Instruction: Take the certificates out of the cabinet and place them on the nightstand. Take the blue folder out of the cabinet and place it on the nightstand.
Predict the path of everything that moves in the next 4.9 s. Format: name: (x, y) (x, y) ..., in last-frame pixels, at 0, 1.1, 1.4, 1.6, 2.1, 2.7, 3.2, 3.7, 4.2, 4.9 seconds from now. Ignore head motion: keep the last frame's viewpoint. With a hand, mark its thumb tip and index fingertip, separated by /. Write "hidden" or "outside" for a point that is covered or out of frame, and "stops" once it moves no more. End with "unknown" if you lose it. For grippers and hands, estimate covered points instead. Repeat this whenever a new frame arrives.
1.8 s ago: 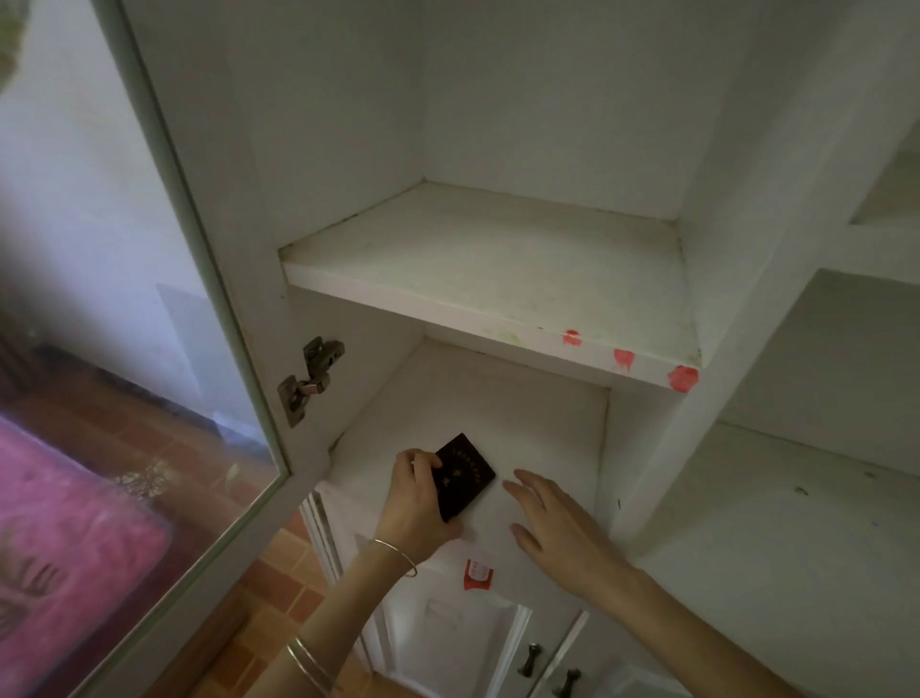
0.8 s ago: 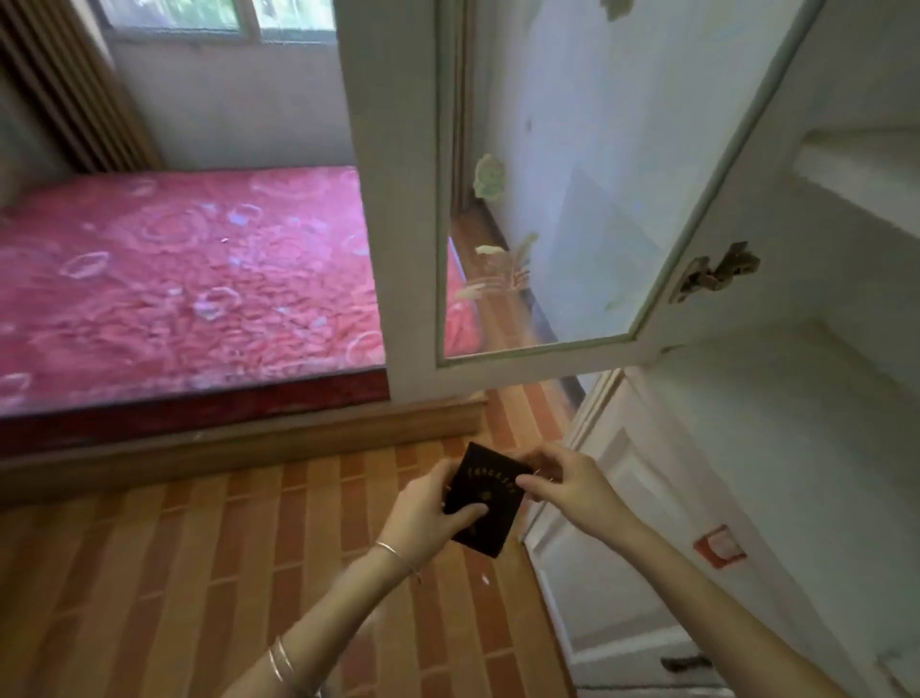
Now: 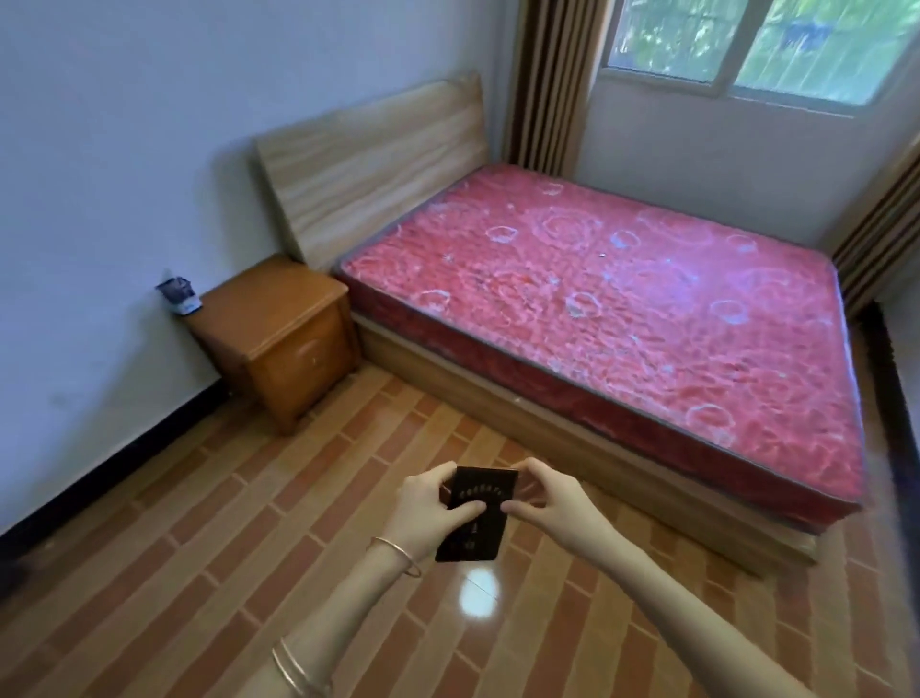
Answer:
dark certificate booklet with gold lettering: (477, 514) (301, 288) (264, 269) (222, 235) (213, 221) (209, 245) (210, 289) (208, 296) (207, 295) (199, 269)
left hand: (483, 503)/(470, 495) (241, 321)/(237, 313) (212, 298)/(211, 288) (195, 273)/(191, 263) (198, 254)/(187, 252) (218, 279)/(205, 277) (238, 318)/(220, 317) (240, 321)/(222, 321) (240, 322)/(222, 321) (234, 257)/(231, 257)
right hand: (501, 502)/(505, 482) (324, 302)/(331, 302) (282, 271)/(292, 276) (243, 239)/(252, 242) (227, 223)/(233, 225) (223, 247)/(224, 249) (225, 288)/(228, 293) (226, 303)/(221, 294) (224, 304)/(214, 294) (255, 254)/(244, 243)

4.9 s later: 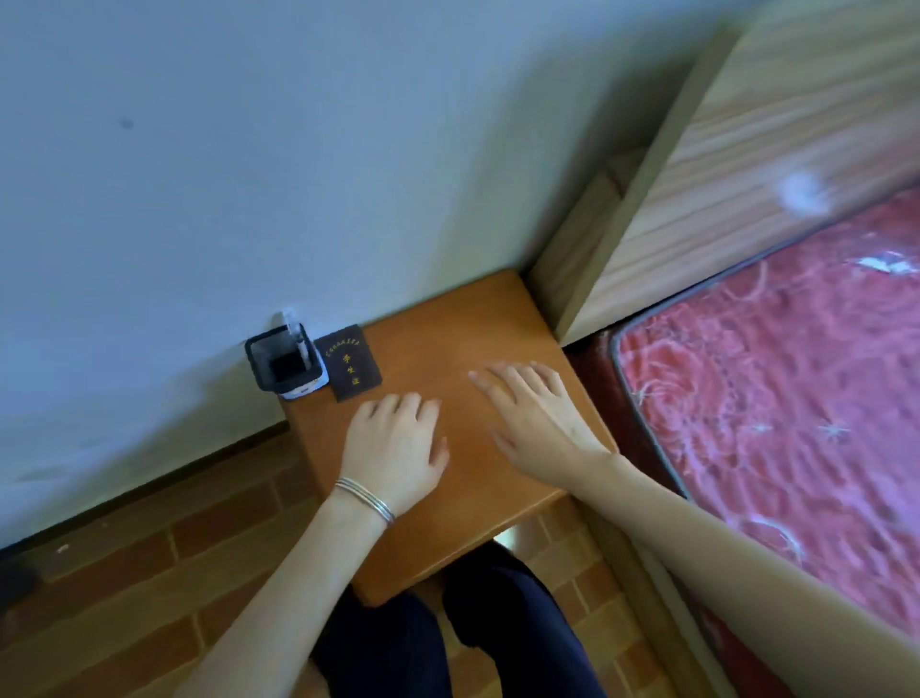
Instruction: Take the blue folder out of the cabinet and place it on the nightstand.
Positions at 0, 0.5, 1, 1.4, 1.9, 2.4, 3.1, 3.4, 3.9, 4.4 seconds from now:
left hand: (441, 441)/(431, 409) (689, 595)/(689, 514) unknown
right hand: (494, 431)/(478, 373) outside/(770, 636) unknown

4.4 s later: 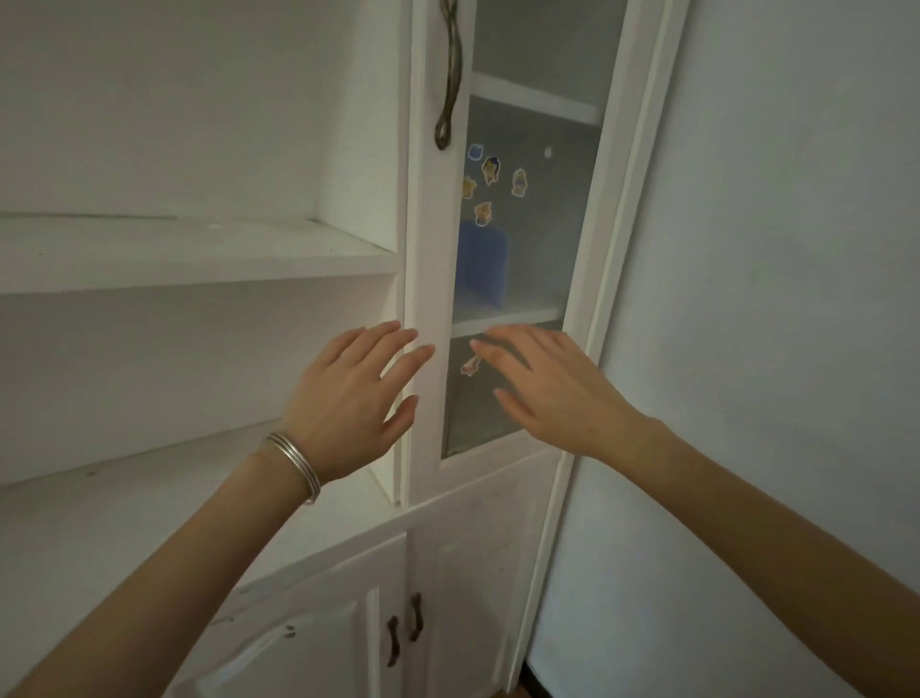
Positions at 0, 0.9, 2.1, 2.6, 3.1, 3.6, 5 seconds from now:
blue L-shaped folder: (482, 263) (482, 263) (482, 263) (482, 263) (482, 263) (482, 263) (514, 252)
white glass cabinet door with cartoon stickers: (525, 216) (528, 146) (648, 165) (733, 176) (718, 226) (711, 216) (711, 216)
left hand: (418, 392)/(417, 353) (400, 233)/(399, 210) (621, 318)/(645, 230) (748, 355)/(759, 278) (739, 404)/(724, 345) (653, 412)/(628, 367) (473, 285)/(467, 258)
right hand: (501, 385)/(485, 345) (456, 144)/(442, 109) (728, 135)/(702, 85) (901, 197)/(880, 160) (903, 266)/outside (773, 319)/(751, 286) (563, 220)/(559, 209)

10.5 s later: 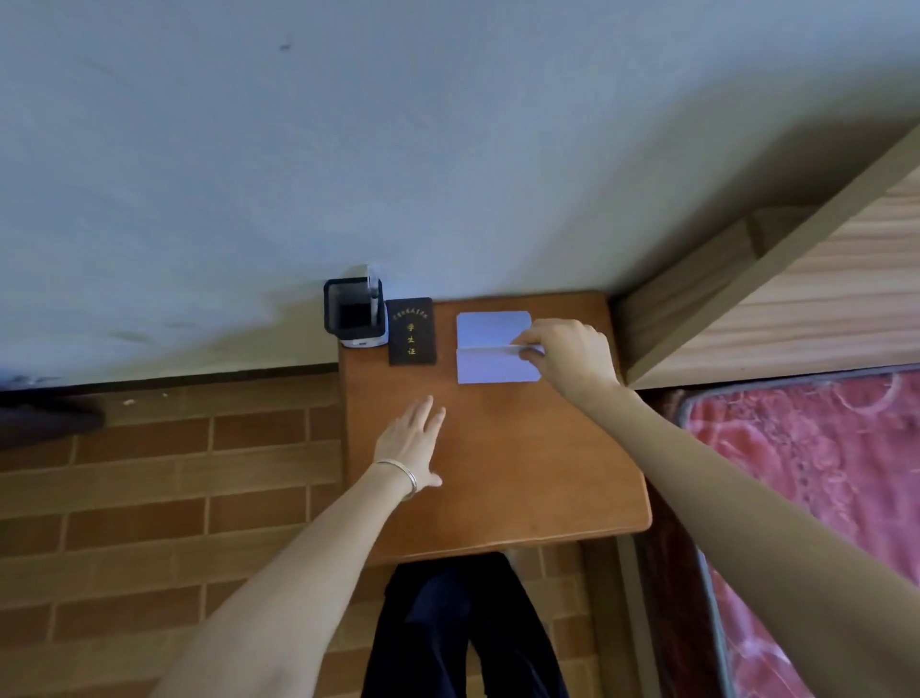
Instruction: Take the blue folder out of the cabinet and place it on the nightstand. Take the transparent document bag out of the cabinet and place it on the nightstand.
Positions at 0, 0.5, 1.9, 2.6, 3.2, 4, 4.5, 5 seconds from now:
blue L-shaped folder: (496, 347) (475, 328) (484, 324) stops
left hand: (442, 476)/(441, 402) (448, 489)/(449, 405) (780, 465)/(827, 412) unknown
right hand: (528, 343)/(515, 339) (507, 322)/(494, 316) outside unknown

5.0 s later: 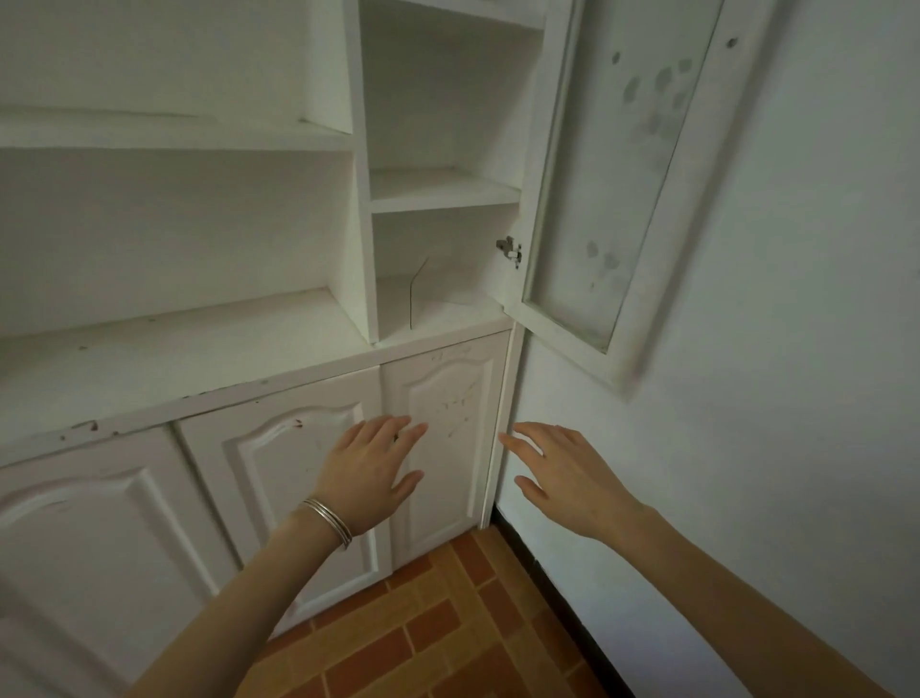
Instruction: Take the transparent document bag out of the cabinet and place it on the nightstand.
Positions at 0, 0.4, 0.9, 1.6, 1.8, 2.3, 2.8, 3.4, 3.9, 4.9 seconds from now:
transparent plastic document holder: (437, 292) (437, 292) (437, 292) (435, 283) (432, 293) (380, 379) outside hidden hidden hidden
left hand: (419, 471)/(414, 437) (431, 360)/(426, 343) (416, 334)/(413, 308) (410, 315)/(421, 281) (402, 310)/(415, 285) (343, 380)/(342, 361) outside unknown
right hand: (520, 482)/(508, 439) (494, 363)/(485, 335) (468, 306)/(457, 286) (456, 287)/(442, 269) (447, 292)/(430, 276) (420, 384)/(406, 373) (363, 632)/(360, 647) unknown

